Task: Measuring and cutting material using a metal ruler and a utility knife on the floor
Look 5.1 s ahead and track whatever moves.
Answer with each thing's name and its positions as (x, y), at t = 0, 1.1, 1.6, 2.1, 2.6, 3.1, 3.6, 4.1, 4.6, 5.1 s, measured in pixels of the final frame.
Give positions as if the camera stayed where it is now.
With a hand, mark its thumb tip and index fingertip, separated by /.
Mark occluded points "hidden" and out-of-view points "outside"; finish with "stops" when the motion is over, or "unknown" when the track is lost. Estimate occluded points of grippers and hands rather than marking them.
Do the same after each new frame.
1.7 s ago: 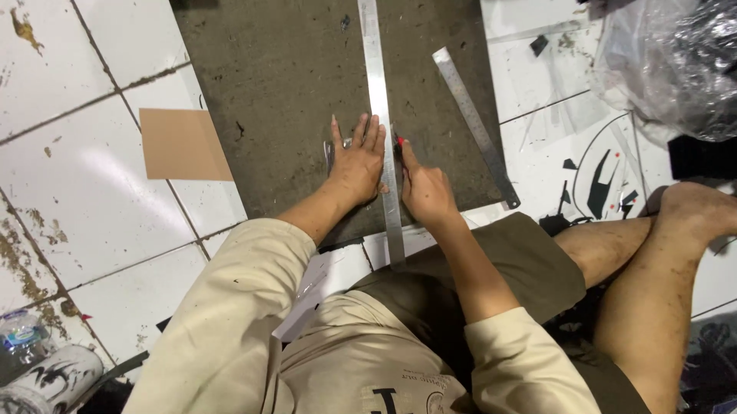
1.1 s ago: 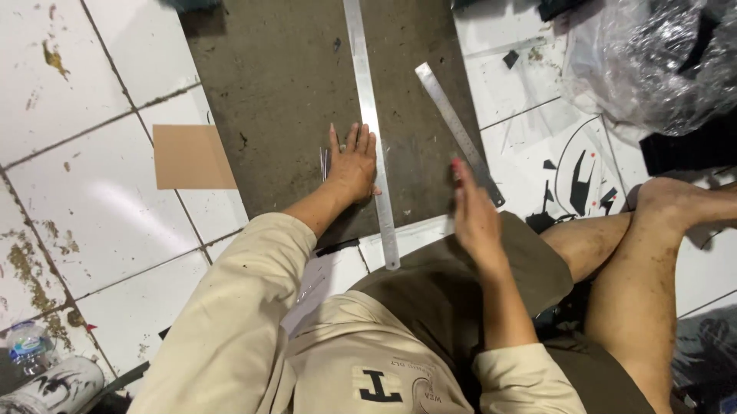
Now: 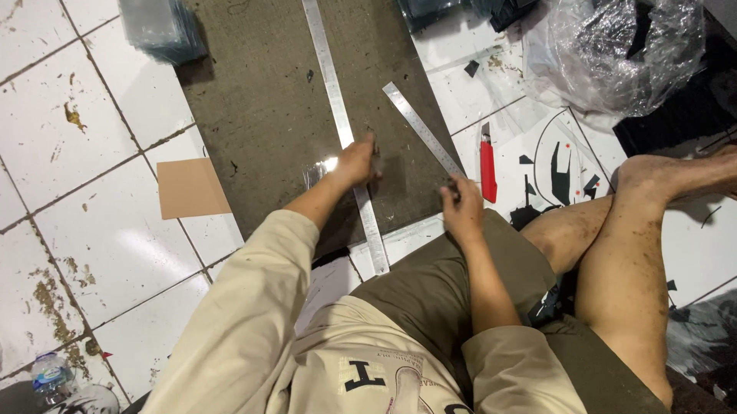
long steel ruler: (344, 129) (344, 129) (344, 129) (336, 130) (337, 124) (350, 139) (364, 157) (357, 150) (361, 151) (348, 164)
clear plastic piece: (382, 164) outside (163, 21) (163, 21) (115, 63) (82, 28) (166, 17) hidden hidden hidden
clear plastic sheet: (326, 175) (326, 175) (326, 175) (326, 175) (326, 175) (326, 175) (326, 175) (336, 193) (347, 183) (370, 185)
left hand: (376, 172)/(371, 144) (152, 2)/outside (122, 26)/(121, 30) (157, 97)/(137, 97) (161, 85)/(128, 93) (93, 55)/(87, 50) (206, 42)/(145, 14) (346, 205)/(312, 180) (349, 191)/(330, 176) (354, 204)/(355, 181)
right hand: (441, 192)/(449, 175) (387, 215)/(406, 182) (382, 218)/(402, 184) (346, 224)/(369, 174) (349, 232)/(368, 178) (352, 227)/(374, 176) (355, 233)/(375, 180) (372, 249)/(388, 206) (387, 261)/(392, 226) (372, 272)/(378, 236)

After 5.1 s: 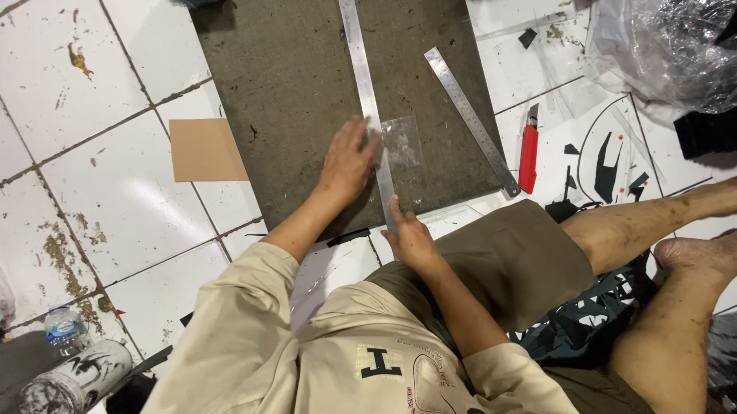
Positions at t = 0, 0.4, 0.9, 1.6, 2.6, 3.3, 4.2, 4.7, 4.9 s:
short steel ruler: (472, 122) (472, 122) (472, 122) (472, 122) (477, 161) (464, 156) (465, 156) (465, 157) (468, 137)
left hand: (374, 163)/(378, 137) (371, 175)/(365, 149) (369, 175)/(365, 142) (376, 198)/(364, 140) stops
right hand: (385, 236)/(394, 198) (383, 237)/(393, 199) (380, 243)/(389, 204) (376, 241)/(387, 202) (468, 158)/(476, 160) (449, 153)/(462, 157) (449, 153)/(463, 158) (452, 152)/(465, 157) (455, 133)/(469, 138)

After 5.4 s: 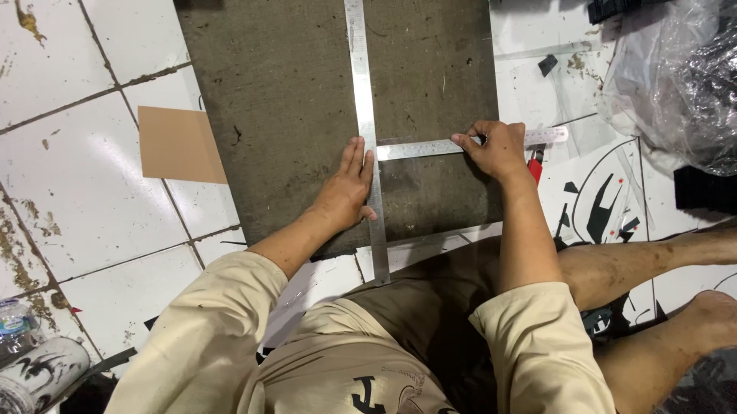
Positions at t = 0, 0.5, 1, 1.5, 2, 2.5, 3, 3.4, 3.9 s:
red utility knife: (534, 173) (534, 173) (534, 173) (534, 173) (534, 173) (550, 193) (393, 177) (385, 172) (397, 236)
right hand: (456, 139)/(471, 144) (456, 138)/(472, 143) (458, 138)/(473, 144) (455, 139)/(472, 144) (485, 161)/(497, 150) (534, 194)/(542, 188) (397, 194)/(400, 164) (389, 188)/(385, 155) (402, 258)/(399, 218)

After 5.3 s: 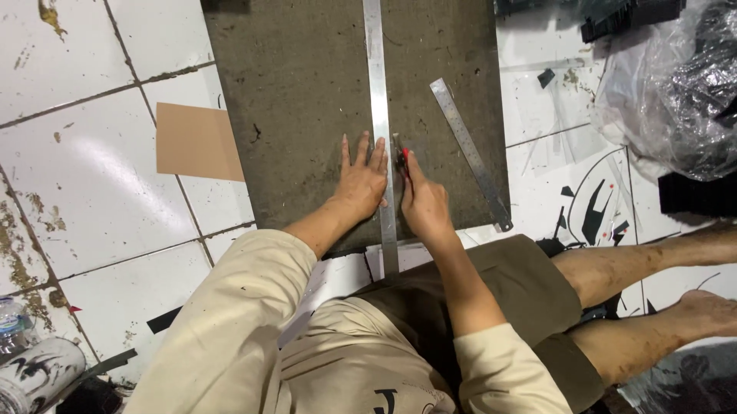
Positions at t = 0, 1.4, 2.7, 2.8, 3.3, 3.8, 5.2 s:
red utility knife: (408, 169) (406, 185) (410, 231) (414, 233) (495, 189) (522, 209) (522, 209)
clear plastic sheet: (409, 161) (409, 161) (409, 161) (409, 161) (418, 151) (436, 169) outside
left hand: (382, 207)/(382, 156) (383, 203)/(384, 150) (384, 199)/(385, 147) (386, 197)/(386, 145) (405, 163)/(407, 126) (430, 182)/(432, 167) outside
right hand: (409, 184)/(409, 155) (405, 202)/(404, 165) (412, 253)/(410, 212) (413, 253)/(412, 215) (469, 203)/(485, 174) (446, 210)/(472, 187) (394, 230)/(430, 183)

